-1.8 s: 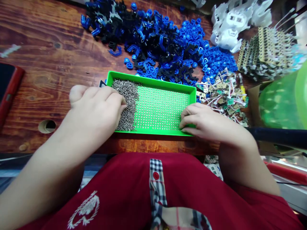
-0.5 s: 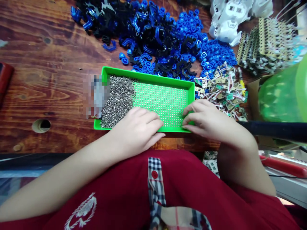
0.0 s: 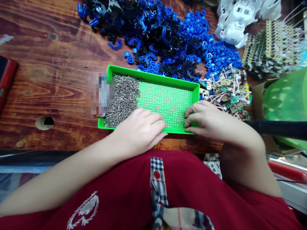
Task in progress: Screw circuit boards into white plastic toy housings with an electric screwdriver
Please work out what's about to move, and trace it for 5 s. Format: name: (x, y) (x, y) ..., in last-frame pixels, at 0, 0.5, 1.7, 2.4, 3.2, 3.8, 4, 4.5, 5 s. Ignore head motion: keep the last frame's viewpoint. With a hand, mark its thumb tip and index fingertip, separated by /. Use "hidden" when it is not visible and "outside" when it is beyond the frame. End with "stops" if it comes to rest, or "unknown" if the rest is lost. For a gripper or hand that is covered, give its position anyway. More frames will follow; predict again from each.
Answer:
left hand: (166, 134)/(162, 129) (165, 134)/(161, 129) (162, 135)/(156, 134) (164, 133)/(158, 132) (172, 123)/(170, 124) (170, 119)/(166, 117) (160, 128)/(161, 125) (161, 161)/(166, 161) (161, 155)/(159, 147)
right hand: (187, 129)/(187, 129) (187, 127)/(188, 128) (185, 144)/(183, 146) (181, 140)/(184, 144) (182, 140)/(184, 145) (185, 140)/(181, 144) (186, 144)/(177, 140) (174, 172)/(166, 166) (172, 166)/(160, 159)

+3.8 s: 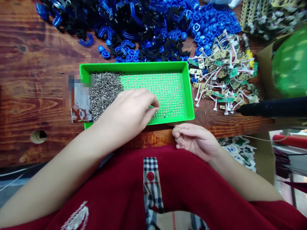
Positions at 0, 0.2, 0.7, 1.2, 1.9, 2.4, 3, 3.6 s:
left hand: (158, 111)/(155, 110) (148, 123)/(150, 119) (153, 157)/(159, 156) (153, 151)/(149, 143) (146, 138)/(154, 128) (145, 131)/(149, 123) (143, 131)/(146, 123) (146, 133)/(148, 125)
right hand: (179, 131)/(176, 136) (181, 134)/(171, 131) (169, 166)/(157, 162) (166, 160)/(150, 156) (198, 128)/(199, 123) (206, 116)/(206, 111) (200, 129)/(199, 119) (194, 124)/(195, 109)

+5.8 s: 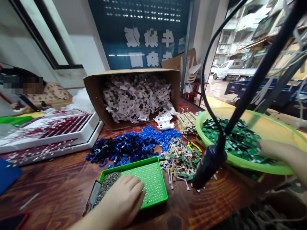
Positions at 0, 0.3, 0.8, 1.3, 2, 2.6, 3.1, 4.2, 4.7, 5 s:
white plastic toy housing: (165, 119) (164, 120) (164, 119) (153, 143) outside outside outside outside outside outside
large green circuit board: hidden hidden hidden outside (136, 218) (135, 214) (134, 212) (128, 211) (116, 217) (109, 217)
left hand: (146, 187)/(146, 189) (169, 130)/(167, 126) (170, 122)/(167, 120) (142, 156)/(152, 147) outside/(141, 221) outside/(142, 216) (133, 226)/(139, 210) (131, 219)/(132, 204) outside/(122, 223) outside/(115, 221)

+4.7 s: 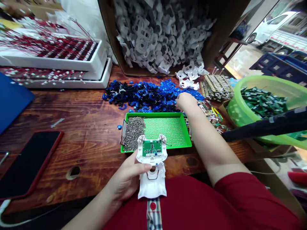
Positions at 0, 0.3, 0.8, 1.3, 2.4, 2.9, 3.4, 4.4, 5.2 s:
white plastic toy housing: (152, 166) (146, 165) (144, 163) (148, 158) (160, 141) (167, 134) (165, 130) stops
large green circuit board: (152, 148) (147, 146) (144, 145) (148, 144) (156, 130) (161, 127) (161, 124) stops
small round blue plastic insert: hidden hidden hidden (151, 163) hidden hidden (161, 135) stops
narrow green circuit board with wire: hidden hidden hidden hidden hidden (199, 130) (195, 129) (191, 140) (179, 144)
left hand: (153, 166)/(156, 153) (149, 176)/(148, 150) (152, 174)/(142, 145) (158, 170)/(142, 139) (169, 144)/(156, 129) (173, 136)/(162, 125) (166, 138)/(154, 125) (186, 155)/(190, 142) (179, 149)/(178, 140)
right hand: (175, 100)/(178, 100) (172, 101)/(176, 99) (175, 99)/(174, 98) (156, 168)/(149, 163) (204, 142)/(202, 138) (199, 132)/(197, 129) (197, 131)/(195, 131) (198, 147)/(197, 142) (185, 151)/(185, 140)

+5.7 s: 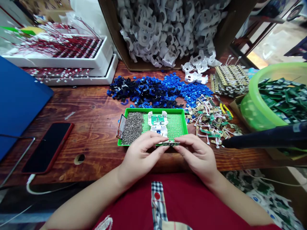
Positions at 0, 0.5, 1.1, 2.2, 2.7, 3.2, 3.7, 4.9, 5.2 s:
narrow green circuit board with wire: (170, 144) (168, 145) (167, 135) (181, 122) (179, 122) (176, 123) (185, 118) (166, 146) (165, 148)
black and blue plastic bracket: hidden hidden hidden hidden hidden hidden (151, 106) (160, 158) (160, 157)
left hand: (165, 147)/(171, 142) (164, 147)/(169, 146) (169, 140)/(167, 141) (119, 111)/(119, 105) (135, 103)/(135, 100) unknown
right hand: (178, 149)/(175, 142) (179, 150)/(173, 140) (180, 143)/(172, 136) (183, 132)/(185, 124) (182, 132)/(183, 124) (181, 132)/(182, 124) (187, 126)/(190, 118) (171, 155)/(169, 146) (169, 157)/(167, 148)

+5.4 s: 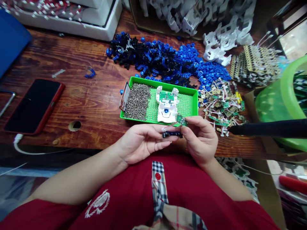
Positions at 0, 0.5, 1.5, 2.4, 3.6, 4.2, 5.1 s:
narrow green circuit board with wire: (182, 120) (180, 126) (170, 128) (168, 129) (164, 128) (166, 125) (167, 108)
black and blue plastic bracket: (172, 134) (170, 132) (165, 130) (165, 132) (162, 131) (165, 129) (165, 111)
left hand: (163, 140)/(175, 129) (172, 136)/(175, 132) (167, 136)/(163, 132) (169, 137)/(169, 135) (166, 131)/(166, 129) (163, 132)/(162, 134) (168, 127)/(166, 114)
right hand: (183, 131)/(186, 121) (184, 134)/(186, 126) (175, 136)/(174, 127) (175, 138)/(173, 132) (171, 139)/(168, 130) (170, 137)/(172, 120) (172, 120)/(170, 108)

